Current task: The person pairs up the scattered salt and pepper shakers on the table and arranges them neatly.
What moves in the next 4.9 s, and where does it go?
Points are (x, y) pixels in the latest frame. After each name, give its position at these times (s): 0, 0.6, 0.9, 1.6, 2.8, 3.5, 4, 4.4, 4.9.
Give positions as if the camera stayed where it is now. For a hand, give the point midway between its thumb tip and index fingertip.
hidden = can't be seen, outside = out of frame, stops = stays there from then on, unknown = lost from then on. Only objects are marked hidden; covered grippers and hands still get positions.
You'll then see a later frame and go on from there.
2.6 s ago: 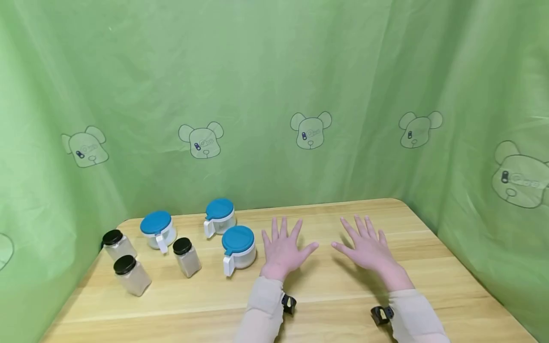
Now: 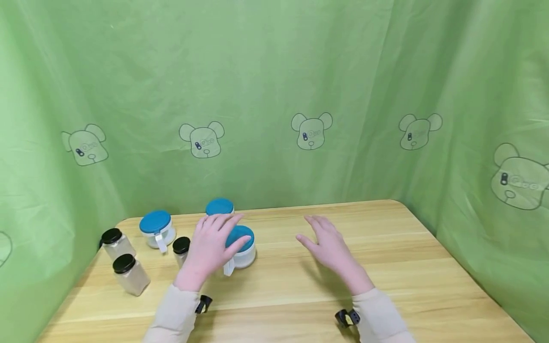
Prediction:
left hand: (259, 227) (232, 226) (222, 228) (212, 228) (203, 239) (202, 243) stops
right hand: (314, 225) (292, 226) (282, 227) (256, 233) (245, 234) (251, 235) stops

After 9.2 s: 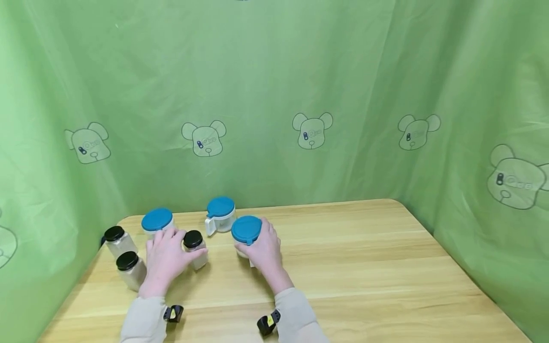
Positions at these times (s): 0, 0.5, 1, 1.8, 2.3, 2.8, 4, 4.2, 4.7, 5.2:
white seasoning pot with blue lid: (248, 237) (252, 236) (262, 235) (277, 237) (285, 236) (297, 234) (316, 232) (319, 232) (326, 231) (333, 232)
glass shaker with black lid: (196, 250) (201, 249) (209, 250) (222, 248) (232, 245) (242, 240) (264, 234) (266, 233) (274, 232) (283, 232)
left hand: (212, 240) (216, 240) (225, 242) (239, 241) (248, 237) (258, 234) (279, 227) (282, 227) (289, 225) (299, 225)

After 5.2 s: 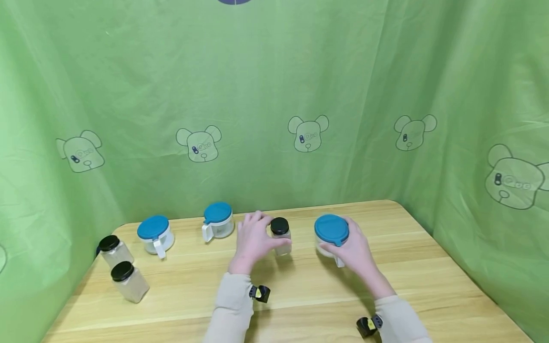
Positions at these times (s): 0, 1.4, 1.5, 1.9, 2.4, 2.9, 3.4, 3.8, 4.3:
white seasoning pot with blue lid: (331, 235) (348, 234) (349, 234) (354, 233) (361, 232) (368, 232) (371, 231) stops
glass shaker with black lid: (280, 236) (303, 235) (304, 234) (312, 233) (320, 231) (326, 230) (333, 230) (337, 231) (339, 234)
left hand: (297, 229) (318, 228) (320, 228) (326, 226) (336, 225) (342, 223) (349, 223) (353, 224) (355, 228)
right hand: (344, 228) (360, 226) unknown

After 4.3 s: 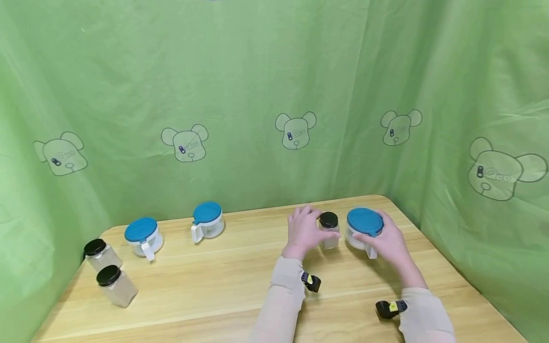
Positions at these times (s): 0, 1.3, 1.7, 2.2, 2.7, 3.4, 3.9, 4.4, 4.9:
glass shaker with black lid: (329, 231) (336, 235) (337, 236) stops
left hand: (344, 224) (351, 230) (352, 231) (352, 231) (352, 231) (354, 230) (354, 230) (354, 229) (354, 225)

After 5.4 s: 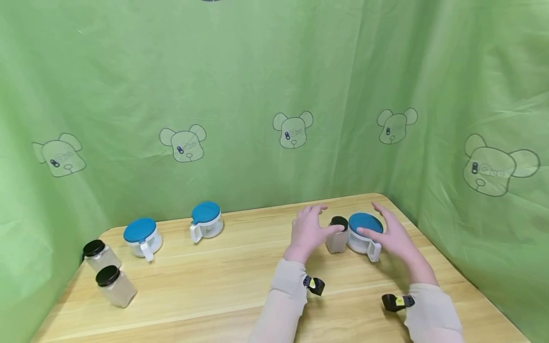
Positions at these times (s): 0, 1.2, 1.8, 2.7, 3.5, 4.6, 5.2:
left hand: (347, 215) (316, 218) (294, 228) (267, 244) (236, 246) (184, 250) (159, 246)
right hand: (378, 214) (371, 205) (352, 211) (324, 223) (285, 224) (253, 225) (235, 221)

